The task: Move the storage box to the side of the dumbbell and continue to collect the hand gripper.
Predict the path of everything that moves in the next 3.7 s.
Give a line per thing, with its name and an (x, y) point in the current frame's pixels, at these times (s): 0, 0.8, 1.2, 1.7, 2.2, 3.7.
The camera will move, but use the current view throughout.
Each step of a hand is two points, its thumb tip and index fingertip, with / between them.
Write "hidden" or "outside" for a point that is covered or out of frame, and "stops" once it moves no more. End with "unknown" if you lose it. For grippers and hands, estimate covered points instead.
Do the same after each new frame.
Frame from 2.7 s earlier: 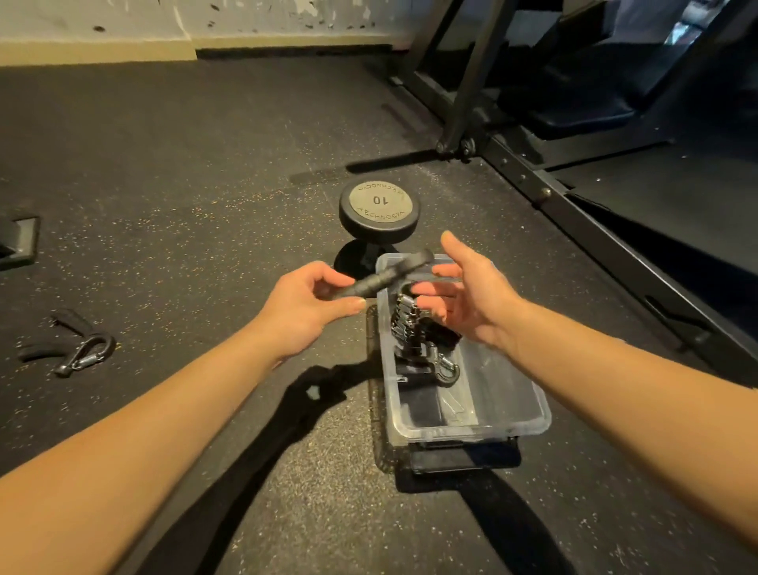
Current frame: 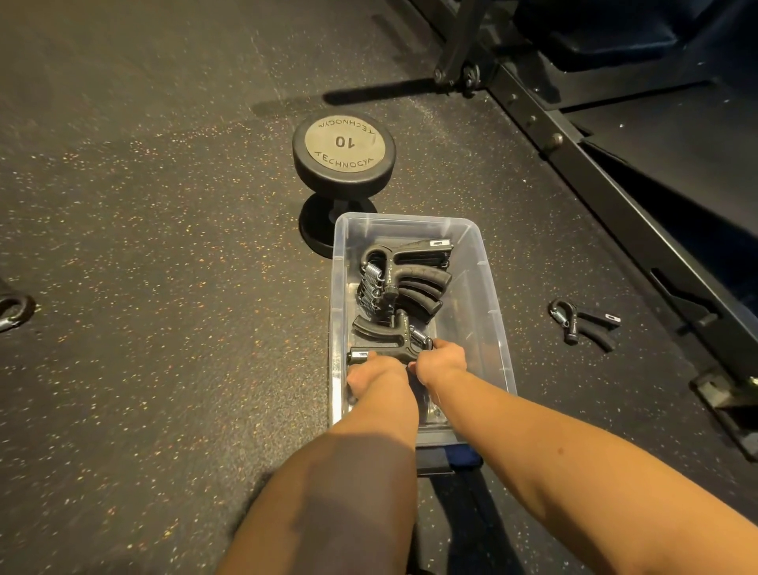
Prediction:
black hand gripper: (393, 344) (389, 375) stops
black hand gripper: (12, 311) (12, 311) (12, 311) (12, 311) (61, 344) (407, 263)
left hand: (372, 356)/(361, 361) (344, 231)/(365, 252) (67, 284)/(92, 293) outside (31, 381)/(16, 373) (356, 261)/(343, 249)
right hand: (419, 366)/(416, 355) (384, 234)/(375, 245) (103, 266)/(114, 270) outside (56, 383)/(35, 372) (437, 279)/(429, 280)

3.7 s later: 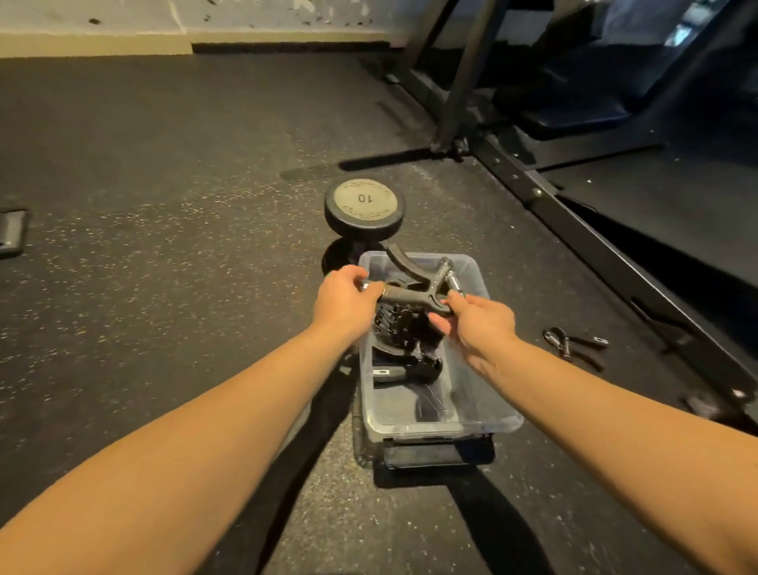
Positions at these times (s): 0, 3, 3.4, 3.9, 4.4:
black hand gripper: (420, 288) (415, 358) (424, 357) stops
black hand gripper: (400, 313) (400, 313) (400, 313) (419, 294) (415, 289)
left hand: (383, 284)/(371, 277) (410, 372)/(373, 349) (405, 316)/(382, 307) (404, 318)/(403, 312) (450, 296)/(433, 282)
right hand: (446, 296)/(440, 298) (440, 380)/(434, 370) (440, 303)/(439, 314) (446, 316)/(443, 310) (491, 316)/(495, 306)

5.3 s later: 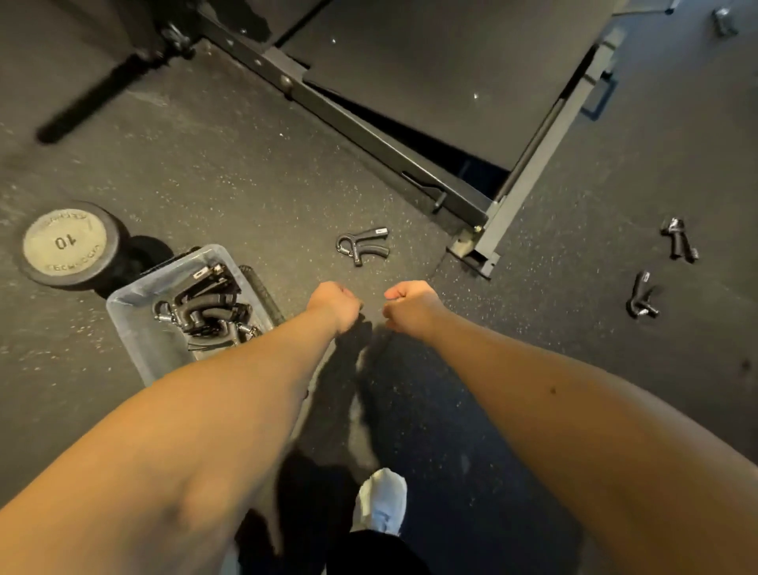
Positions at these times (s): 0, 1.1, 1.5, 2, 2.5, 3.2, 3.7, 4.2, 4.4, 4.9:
black hand gripper: (361, 245) (365, 264) (355, 254) (282, 237) (210, 292) (222, 352) (225, 347) (226, 341) (224, 343) (220, 344)
left hand: (358, 304)/(356, 312) (353, 271)/(347, 271) (335, 245)/(340, 240) (257, 229)/(255, 222) (179, 300)/(161, 294) (208, 382)/(213, 373) unknown
right hand: (389, 316)/(391, 311) (378, 265)/(380, 259) (363, 257)/(371, 261) (297, 223)/(293, 225) (230, 288)/(228, 288) (245, 352)/(244, 347) (242, 350)/(247, 345) unknown

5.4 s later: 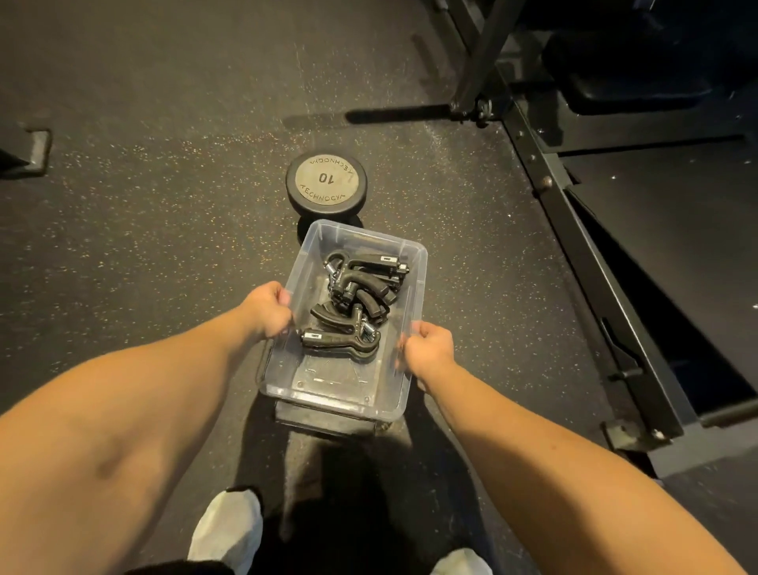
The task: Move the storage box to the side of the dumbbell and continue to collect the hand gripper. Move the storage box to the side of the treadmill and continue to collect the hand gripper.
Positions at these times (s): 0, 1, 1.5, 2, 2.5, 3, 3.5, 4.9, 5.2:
clear plastic storage box: (346, 322) hidden hidden hidden hidden hidden outside outside outside

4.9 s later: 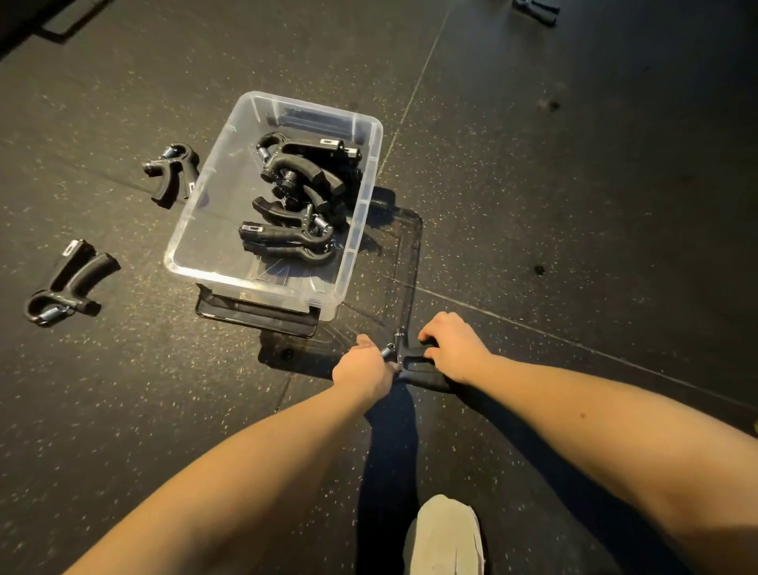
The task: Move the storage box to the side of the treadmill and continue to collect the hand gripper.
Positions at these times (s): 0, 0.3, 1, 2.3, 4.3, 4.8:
black hand gripper: (409, 363) (416, 362) (456, 220) (295, 194) (292, 221) (289, 219)
left hand: (392, 364)/(365, 350) (388, 366)/(377, 368) (460, 232)/(437, 231) (257, 222)/(267, 223) (252, 235)/(246, 221) unknown
right hand: (426, 352)/(419, 336) (445, 353)/(434, 346) (481, 219)/(479, 218) (319, 210)/(318, 200) (313, 242)/(319, 247) unknown

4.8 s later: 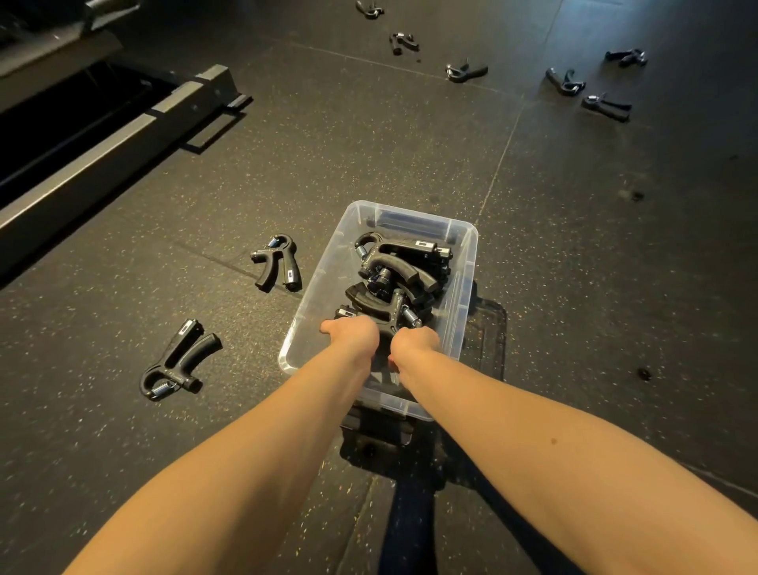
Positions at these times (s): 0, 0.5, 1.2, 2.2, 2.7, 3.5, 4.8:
black hand gripper: (179, 360) (179, 360) (179, 360) (179, 360) (173, 375) (180, 377) (393, 308)

